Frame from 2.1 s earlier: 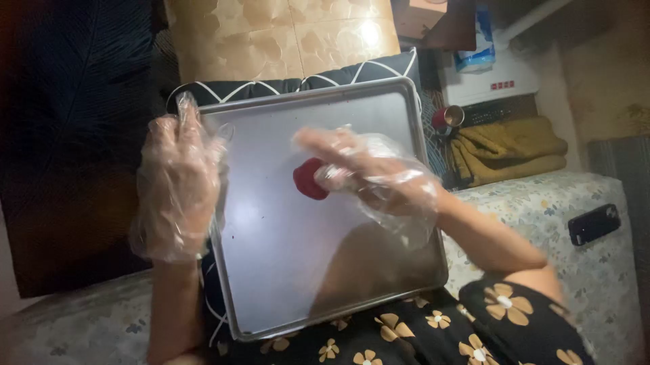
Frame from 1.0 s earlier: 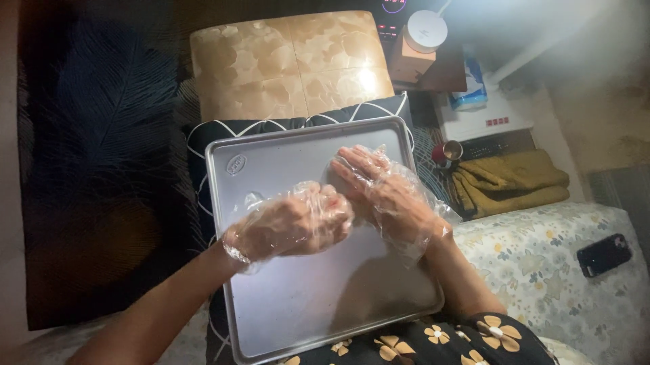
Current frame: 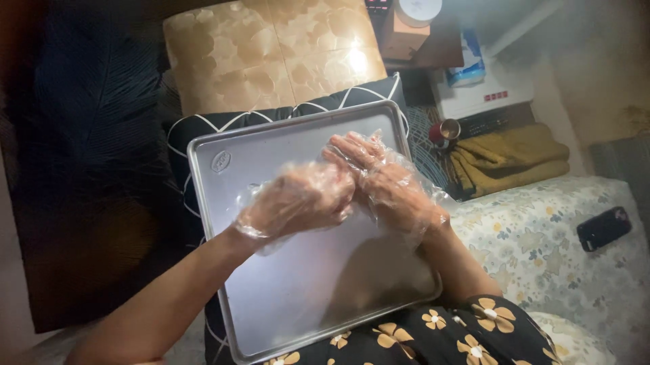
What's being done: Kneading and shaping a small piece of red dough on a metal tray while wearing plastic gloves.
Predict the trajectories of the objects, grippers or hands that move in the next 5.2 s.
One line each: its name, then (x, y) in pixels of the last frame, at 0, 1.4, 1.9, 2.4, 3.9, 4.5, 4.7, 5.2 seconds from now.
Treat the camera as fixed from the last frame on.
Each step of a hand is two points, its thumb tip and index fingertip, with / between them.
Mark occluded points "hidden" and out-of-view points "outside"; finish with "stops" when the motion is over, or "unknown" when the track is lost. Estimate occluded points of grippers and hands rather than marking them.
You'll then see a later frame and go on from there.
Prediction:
red dough ball: hidden hidden (332, 209) hidden (316, 208) hidden hidden hidden
left hand: (348, 197)/(340, 185) (361, 225)/(342, 220) (319, 234)/(344, 214) (346, 195)/(339, 192) (334, 222)/(332, 202) (342, 187)/(335, 201) (355, 249)/(343, 215) (346, 186)/(338, 194)
right hand: (339, 197)/(329, 157) (345, 180)/(318, 154) (347, 180)/(322, 154) (354, 172)/(331, 148) (347, 182)/(330, 151) (347, 181)/(325, 149) (359, 191)/(333, 148) (354, 184)/(329, 151)

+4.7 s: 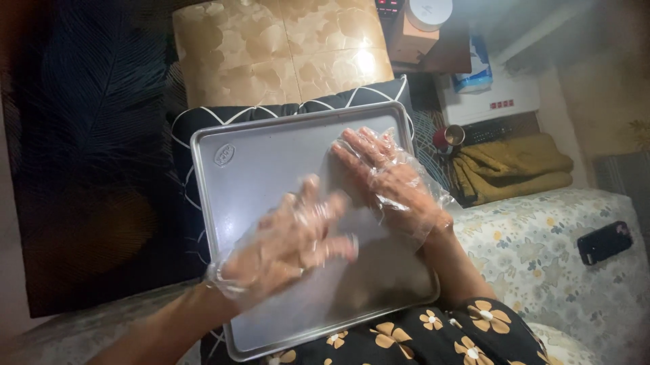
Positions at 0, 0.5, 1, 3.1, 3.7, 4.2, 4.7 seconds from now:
left hand: (355, 251)/(345, 215) (349, 187)/(340, 194) (339, 213)/(342, 201) (272, 197)/(301, 177) (227, 181)/(261, 164) (249, 186)/(265, 175) (232, 184)/(255, 163)
right hand: (361, 193)/(337, 148) (357, 185)/(334, 150) (357, 172)/(332, 149) (348, 202)/(336, 165) (308, 195)/(284, 205) (315, 205)/(286, 206) (339, 251)/(312, 232)

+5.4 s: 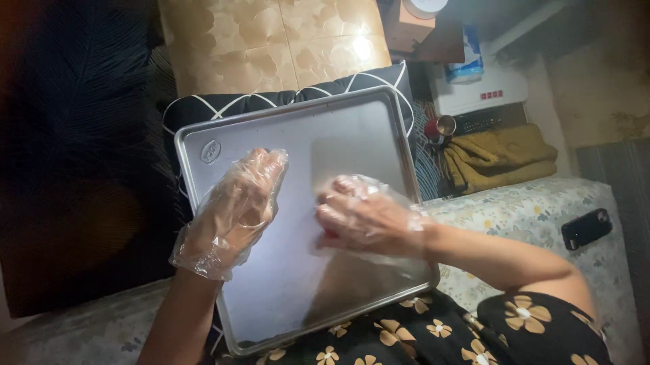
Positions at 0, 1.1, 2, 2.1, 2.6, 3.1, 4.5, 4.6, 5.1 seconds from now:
red dough ball: (332, 227) hidden (333, 213) (331, 216) (315, 212) hidden hidden hidden hidden
left hand: (268, 187)/(261, 169) (257, 195)/(258, 188) (256, 181)/(272, 183) (260, 184)/(274, 182) (270, 189)/(272, 170) (281, 199)/(275, 166) (264, 173)/(276, 170) (260, 170)/(281, 169) (281, 185)/(275, 168)
right hand: (316, 237)/(319, 215) (299, 231)/(276, 210) (345, 238)/(324, 177) (336, 255)/(313, 190) (308, 220)/(280, 203) (299, 228)/(301, 217) (290, 217)/(284, 202) (292, 200)/(287, 186) (297, 264)/(287, 239)

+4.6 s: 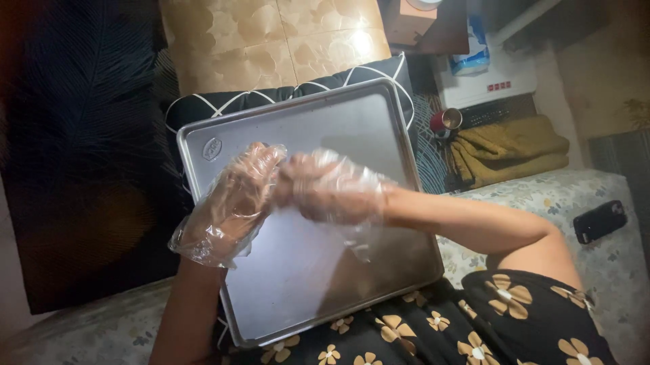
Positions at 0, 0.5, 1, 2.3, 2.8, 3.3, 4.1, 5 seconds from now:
red dough ball: hidden hidden (326, 195) hidden hidden (320, 181) (331, 196) hidden
left hand: (259, 169)/(279, 167) (278, 183)/(272, 166) (268, 180)/(274, 162) (225, 171)/(261, 162) (228, 166)/(264, 152) (232, 169)/(257, 146) (283, 172)/(282, 158) (282, 169)/(281, 159)
right hand: (291, 198)/(286, 184) (297, 261)/(286, 237) (328, 222)/(304, 177) (278, 204)/(269, 211) (319, 256)/(296, 230) (321, 198)/(302, 161) (340, 215)/(319, 171) (330, 235)/(303, 215)

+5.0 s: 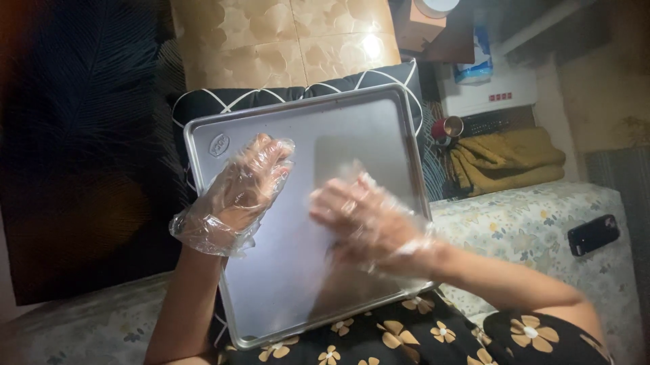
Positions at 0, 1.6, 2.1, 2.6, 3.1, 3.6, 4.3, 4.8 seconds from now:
left hand: (290, 167)/(290, 157) (292, 169)/(286, 161) (295, 168)/(289, 157) (262, 166)/(286, 154) (289, 168)/(287, 159) (277, 159)/(282, 159) (283, 166)/(286, 157) (280, 168)/(287, 152)
right hand: (337, 235)/(311, 215) (288, 246)/(270, 215) (339, 207)/(327, 161) (294, 208)/(277, 187) (295, 269)/(273, 247) (355, 224)/(346, 178) (324, 200)/(311, 167) (286, 229)/(272, 201)

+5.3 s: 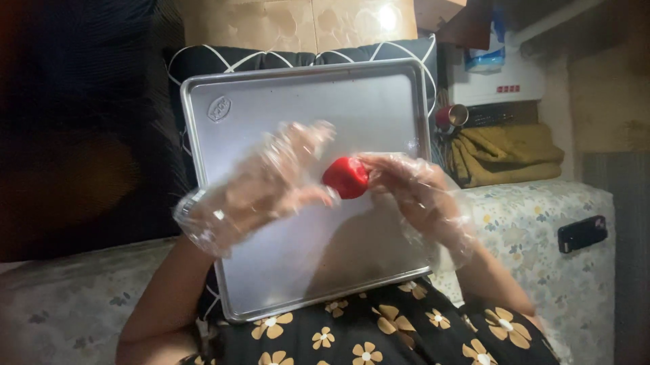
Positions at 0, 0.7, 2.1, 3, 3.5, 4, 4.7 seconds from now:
red dough ball: (346, 177) hidden hidden (337, 180) (312, 181) hidden hidden
left hand: (337, 200)/(326, 137) (378, 188)/(342, 196) (373, 208)/(351, 179) (311, 171)/(334, 146) (261, 166)/(283, 127) (252, 157)/(266, 139) (252, 171)/(279, 133)
right hand: (381, 187)/(355, 158) (389, 166)/(384, 148) (402, 164)/(385, 148) (358, 209)/(339, 170) (317, 175)/(305, 165) (317, 198)/(308, 200) (297, 244)/(273, 208)

